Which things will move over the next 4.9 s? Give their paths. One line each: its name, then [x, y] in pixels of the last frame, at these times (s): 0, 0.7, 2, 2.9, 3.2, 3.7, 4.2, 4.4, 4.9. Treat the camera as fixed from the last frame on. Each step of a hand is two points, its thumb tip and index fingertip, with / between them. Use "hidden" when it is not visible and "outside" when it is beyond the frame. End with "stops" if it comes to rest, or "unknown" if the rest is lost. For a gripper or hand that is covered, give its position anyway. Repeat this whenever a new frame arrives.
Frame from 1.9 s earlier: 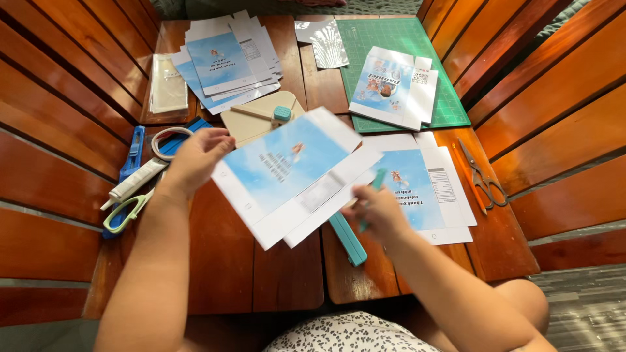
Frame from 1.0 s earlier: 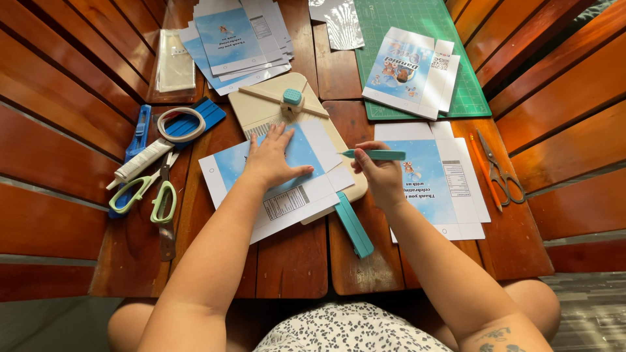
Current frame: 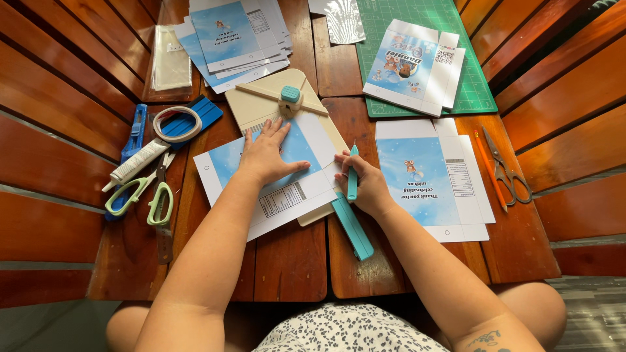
blue and white printed box template: [271, 176] [271, 175] [271, 174] [271, 174] [269, 173] [269, 175] [270, 174] [270, 175] [288, 206]
teal scoring stylus: [352, 173] [353, 172] [314, 114] [315, 119] [327, 140] [340, 166] [354, 185] [357, 190] [387, 172]
right hand: [336, 176]/[345, 175] [336, 178]/[343, 174] [305, 114]/[300, 111] [306, 119]/[303, 121] [316, 139]/[313, 140] [331, 165]/[326, 166] [342, 183]/[337, 183] [347, 186]/[341, 187] [375, 160]/[363, 162]

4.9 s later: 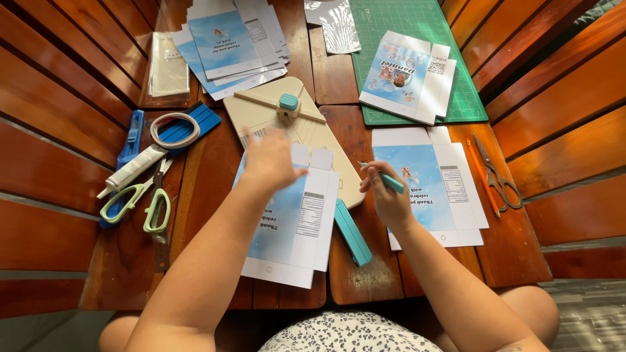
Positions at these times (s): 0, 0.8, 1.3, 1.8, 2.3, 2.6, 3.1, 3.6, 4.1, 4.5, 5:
blue and white printed box template: [286, 212] [279, 192] stops
teal scoring stylus: [384, 178] [346, 178] [347, 176] [347, 175] [347, 175] [348, 175] [349, 171] [317, 127] [311, 128] [314, 133] [348, 186]
left hand: [312, 173]/[285, 136] [308, 158]/[286, 126] [307, 155]/[285, 124] [308, 156]/[285, 124] [312, 168]/[285, 124] stops
right hand: [372, 167]/[360, 168] [328, 186]/[339, 176] [331, 182]/[340, 175] [331, 182]/[340, 175] [331, 182]/[340, 175] [333, 181]/[340, 176] [331, 177]/[338, 169] [308, 124]/[303, 120] [303, 125]/[299, 125] [304, 131]/[301, 132] [338, 183]/[332, 183]

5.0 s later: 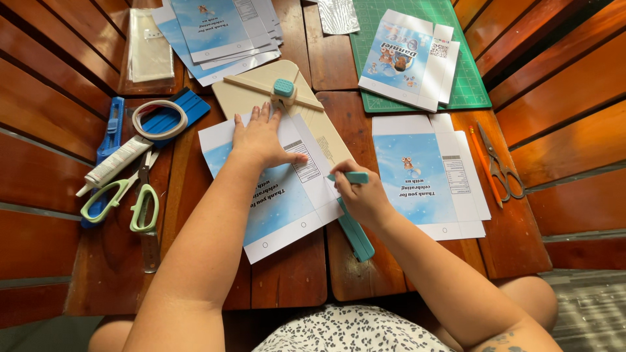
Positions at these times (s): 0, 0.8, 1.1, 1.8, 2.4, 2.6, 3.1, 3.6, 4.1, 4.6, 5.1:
blue and white printed box template: [272, 184] [278, 185] [290, 189] [298, 187] stops
teal scoring stylus: [349, 177] [390, 153] [345, 170] [355, 165] stops
left hand: [311, 158]/[279, 110] [313, 161]/[281, 113] [305, 171]/[275, 124] [306, 176]/[281, 127] stops
right hand: [338, 174]/[332, 175] [376, 144]/[364, 144] [326, 179]/[336, 167] [335, 177]/[349, 165] stops

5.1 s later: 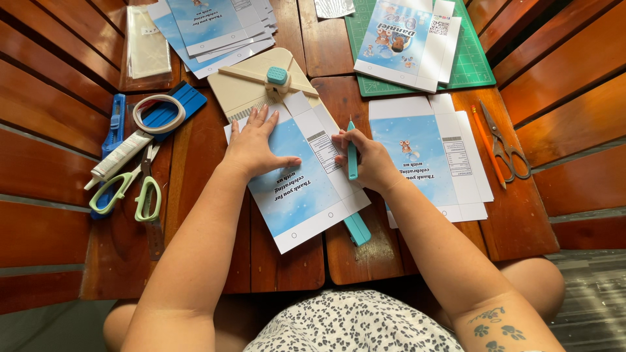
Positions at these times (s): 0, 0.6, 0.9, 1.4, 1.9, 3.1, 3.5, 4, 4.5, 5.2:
blue and white printed box template: [297, 171] [297, 171] [297, 172] [297, 172] [297, 172] [296, 174] [296, 174] [296, 172] [299, 168] [273, 171]
teal scoring stylus: [351, 151] [351, 151] [352, 152] [351, 152] [352, 151] [313, 114] [311, 114] [334, 146] [371, 205] [401, 165]
right hand: [332, 159]/[344, 150] [332, 160]/[344, 151] [332, 160]/[344, 151] [333, 159]/[344, 150] [333, 159]/[344, 151] [304, 113]/[298, 113] [301, 112]/[297, 112] [322, 143]/[317, 145] [360, 200]/[352, 201] [383, 154]/[370, 154]

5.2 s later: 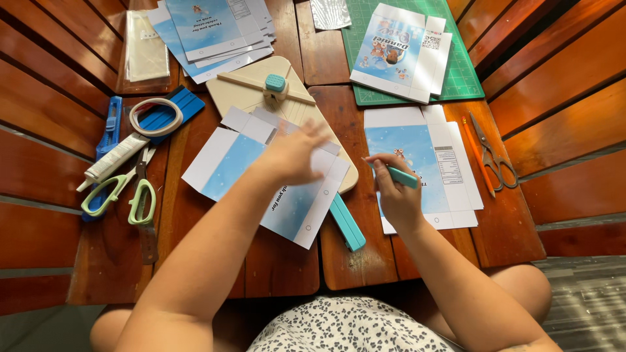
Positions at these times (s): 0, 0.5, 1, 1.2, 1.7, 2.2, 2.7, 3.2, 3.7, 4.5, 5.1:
blue and white printed box template: [269, 177] [254, 175] [252, 164] stops
teal scoring stylus: [395, 173] [342, 171] [335, 152] [334, 150] [334, 149] [335, 149] [335, 150] [336, 148] [310, 104] [299, 107] [299, 109]
left hand: [324, 177]/[329, 137] [308, 155]/[278, 124] [302, 155]/[276, 112] stops
right hand: [378, 162]/[365, 162] [322, 175]/[332, 171] [317, 162]/[325, 150] [318, 160]/[325, 148] [319, 158]/[326, 147] [318, 159]/[325, 149] [320, 159]/[326, 149] [319, 160]/[326, 147] [300, 97]/[291, 97] [292, 106]/[284, 104] [290, 109]/[285, 110]

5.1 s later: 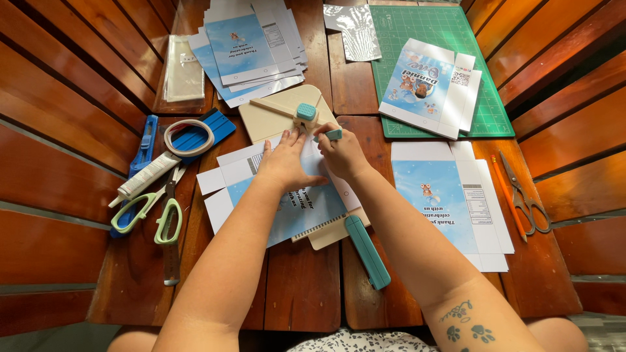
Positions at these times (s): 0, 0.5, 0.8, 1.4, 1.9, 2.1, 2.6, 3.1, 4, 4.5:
blue and white printed box template: [279, 189] [277, 187] [277, 186] [281, 188] [278, 179] [299, 124] [256, 43] [254, 54] stops
teal scoring stylus: [330, 136] [360, 185] [372, 209] [360, 155] [353, 151] [388, 126] [294, 75] [336, 97] [501, 164] [529, 164]
blue and white printed box template: [450, 205] [450, 205] [450, 205] [450, 205] [450, 205] [450, 205] [450, 205] [450, 205] [450, 205] [419, 149]
left hand: [332, 182]/[305, 135] [331, 180]/[305, 134] [333, 179]/[306, 133] [330, 179]/[304, 138] [286, 160]/[276, 149] [216, 141]/[202, 134] [252, 161]/[245, 147] [257, 162]/[253, 151] [252, 158]/[247, 151] [297, 143]/[304, 126]
right hand: [320, 135]/[315, 136] [348, 186]/[341, 185] [366, 206]/[356, 205] [355, 162]/[347, 163] [339, 169]/[343, 162] [363, 124]/[371, 119] [280, 74]/[291, 68] [331, 106]/[325, 106] [471, 181]/[495, 173] [486, 156]/[499, 137]

